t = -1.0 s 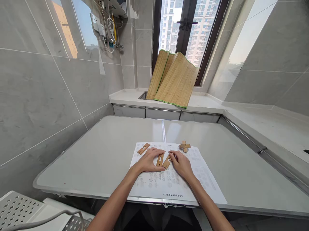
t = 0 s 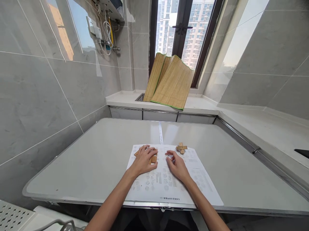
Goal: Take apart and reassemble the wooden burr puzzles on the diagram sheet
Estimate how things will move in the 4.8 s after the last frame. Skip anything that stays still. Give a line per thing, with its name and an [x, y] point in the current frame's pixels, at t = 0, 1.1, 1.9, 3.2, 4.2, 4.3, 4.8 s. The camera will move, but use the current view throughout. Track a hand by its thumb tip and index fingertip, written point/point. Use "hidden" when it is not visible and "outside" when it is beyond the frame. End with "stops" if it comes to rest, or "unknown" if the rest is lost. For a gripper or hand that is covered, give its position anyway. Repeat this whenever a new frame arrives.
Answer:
flat brown slotted wooden slat: [149, 157] hidden [141, 151] stops
flat brown notched wooden slat: [154, 158] [147, 143] stops
pale notched wooden block: [182, 148] [182, 147] [163, 153] [159, 153] [159, 153] [157, 151] [154, 157]
left hand: [156, 162]/[160, 152] [149, 152]/[151, 147] [159, 148]/[166, 153] [165, 161]/[160, 148] [157, 153]/[158, 153] [156, 153]/[155, 154] [156, 161]/[154, 158]
right hand: [168, 157]/[166, 153] [175, 150]/[180, 142] [167, 155]/[167, 158] [165, 157]/[163, 155] [164, 158]/[162, 156] [164, 157]/[163, 156] [166, 159]/[169, 161]

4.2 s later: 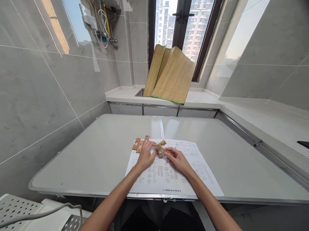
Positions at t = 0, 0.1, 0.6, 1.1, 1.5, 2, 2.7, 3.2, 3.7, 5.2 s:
flat brown notched wooden slat: [136, 144] [136, 144] [136, 144] [136, 144] [136, 144] [136, 144] [136, 144] [140, 144] [141, 143] [150, 148]
flat brown slotted wooden slat: [140, 146] [140, 146] [140, 146] [140, 146] [140, 146] [140, 146] [140, 146] [146, 147] [146, 144] [154, 148]
flat brown notched wooden slat: [146, 139] [146, 139] [146, 139] [146, 139] [146, 139] [146, 139] [146, 139] [146, 139] [150, 142] [159, 148]
pale notched wooden block: [159, 148] [158, 146] [155, 153] [154, 155] [139, 144] [123, 146] [131, 149] hidden hidden hidden
pale notched wooden block: hidden hidden [159, 153] [157, 155] [141, 144] [125, 145] [131, 149] hidden hidden hidden
pale notched wooden block: hidden hidden [163, 149] [161, 154] [145, 143] [128, 144] [134, 148] hidden hidden hidden
left hand: [158, 148]/[159, 149] [157, 148]/[156, 149] [157, 156]/[155, 153] [164, 164]/[163, 148] [147, 147]/[142, 137] [132, 148]/[126, 141] [130, 143]/[127, 137] [146, 156]/[145, 139] [146, 153]/[147, 141] [153, 156]/[155, 148]
right hand: [165, 153]/[163, 151] [165, 152]/[164, 151] [167, 154]/[170, 156] [165, 152]/[164, 157] stops

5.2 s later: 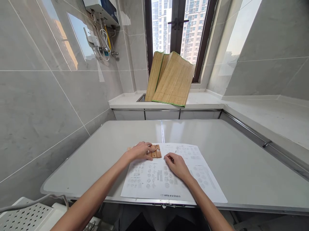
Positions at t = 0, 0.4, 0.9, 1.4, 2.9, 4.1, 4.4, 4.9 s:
flat brown notched wooden slat: [150, 152] [154, 154] [151, 154] hidden [142, 148] hidden hidden hidden
flat brown slotted wooden slat: [154, 152] [159, 153] [159, 153] [153, 156] [146, 148] hidden hidden [154, 155]
flat brown notched wooden slat: [158, 151] [164, 152] [164, 153] [157, 155] [151, 146] [151, 149] [152, 148] [159, 154]
left hand: [153, 160]/[156, 152] [161, 162]/[160, 148] [158, 161]/[156, 147] [158, 162]/[161, 151] [154, 157]/[156, 157] [154, 156]/[156, 148] [155, 156]/[157, 148] [159, 160]/[159, 150]
right hand: [166, 156]/[165, 161] [167, 156]/[165, 153] [165, 159]/[164, 153] [165, 162]/[160, 154] [168, 156]/[164, 158] stops

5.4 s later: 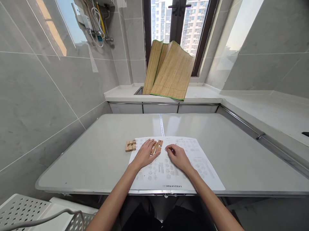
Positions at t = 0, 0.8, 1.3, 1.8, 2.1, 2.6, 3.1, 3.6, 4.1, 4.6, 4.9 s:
flat brown slotted wooden slat: [154, 149] [156, 149] [155, 149] [155, 148] [155, 145] [156, 138] [157, 138] [156, 139] [157, 139] [158, 140] [159, 141]
left hand: [160, 153]/[158, 142] [152, 144]/[152, 145] [157, 149]/[156, 147] [155, 148]/[154, 149] [154, 145]/[155, 146] [151, 140]/[156, 140] [152, 140]/[157, 139] [152, 140]/[157, 139] [152, 141]/[157, 139] [154, 142]/[159, 139] [154, 144]/[160, 139]
right hand: [169, 149]/[165, 151] [164, 155]/[161, 151] [163, 156]/[162, 150] [163, 156]/[164, 152] [162, 157]/[163, 152] [161, 159]/[159, 150] [162, 158]/[158, 149] [163, 156]/[158, 147] [163, 156]/[158, 148] [163, 154]/[160, 146] [165, 151]/[161, 145]

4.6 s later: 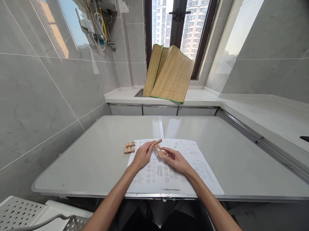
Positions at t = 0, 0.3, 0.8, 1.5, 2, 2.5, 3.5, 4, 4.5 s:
flat brown notched wooden slat: [150, 146] [150, 146] [150, 146] [150, 146] [150, 147] [149, 148] [160, 145] [160, 146] [160, 150]
flat brown slotted wooden slat: [157, 142] [158, 143] [161, 147] [162, 148] [168, 145] [166, 147] [154, 154] stops
flat brown notched wooden slat: [159, 151] [161, 150] [161, 149] [160, 147] [166, 142] [164, 145] [159, 151] [159, 154] [159, 156]
left hand: [153, 145]/[158, 141] [154, 147]/[159, 141] [157, 150]/[162, 143] [158, 153]/[163, 147] [155, 151]/[154, 141] [152, 148]/[148, 151] [166, 141]/[162, 142] [168, 144]/[164, 145] [163, 144]/[160, 148]
right hand: [163, 157]/[159, 149] [164, 154]/[160, 147] [164, 153]/[165, 151] [165, 152]/[165, 152] [168, 147]/[167, 149] [167, 149]/[167, 151] [163, 154]/[160, 155] stops

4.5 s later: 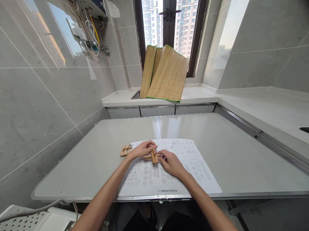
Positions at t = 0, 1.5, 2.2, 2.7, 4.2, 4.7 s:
flat brown notched wooden slat: [154, 153] [176, 140] [181, 133] stops
flat brown slotted wooden slat: [151, 157] [177, 141] [186, 138] stops
flat brown notched wooden slat: [154, 158] [176, 140] [187, 137] stops
pale notched wooden block: [124, 151] hidden hidden [152, 148] [156, 146] [164, 138]
pale notched wooden block: [127, 151] hidden hidden [155, 146] hidden [152, 138]
pale notched wooden block: [130, 149] [129, 151] [155, 147] [161, 148] [157, 143] [164, 135]
left hand: [158, 146]/[156, 149] [138, 156]/[134, 141] [161, 155]/[159, 142] [157, 158]/[155, 145] [160, 152]/[158, 141] [169, 144]/[168, 133]
right hand: [159, 157]/[156, 157] [182, 140]/[183, 141] [171, 135]/[170, 136] [161, 154]/[160, 144] [160, 141]/[159, 145] [168, 133]/[168, 138]

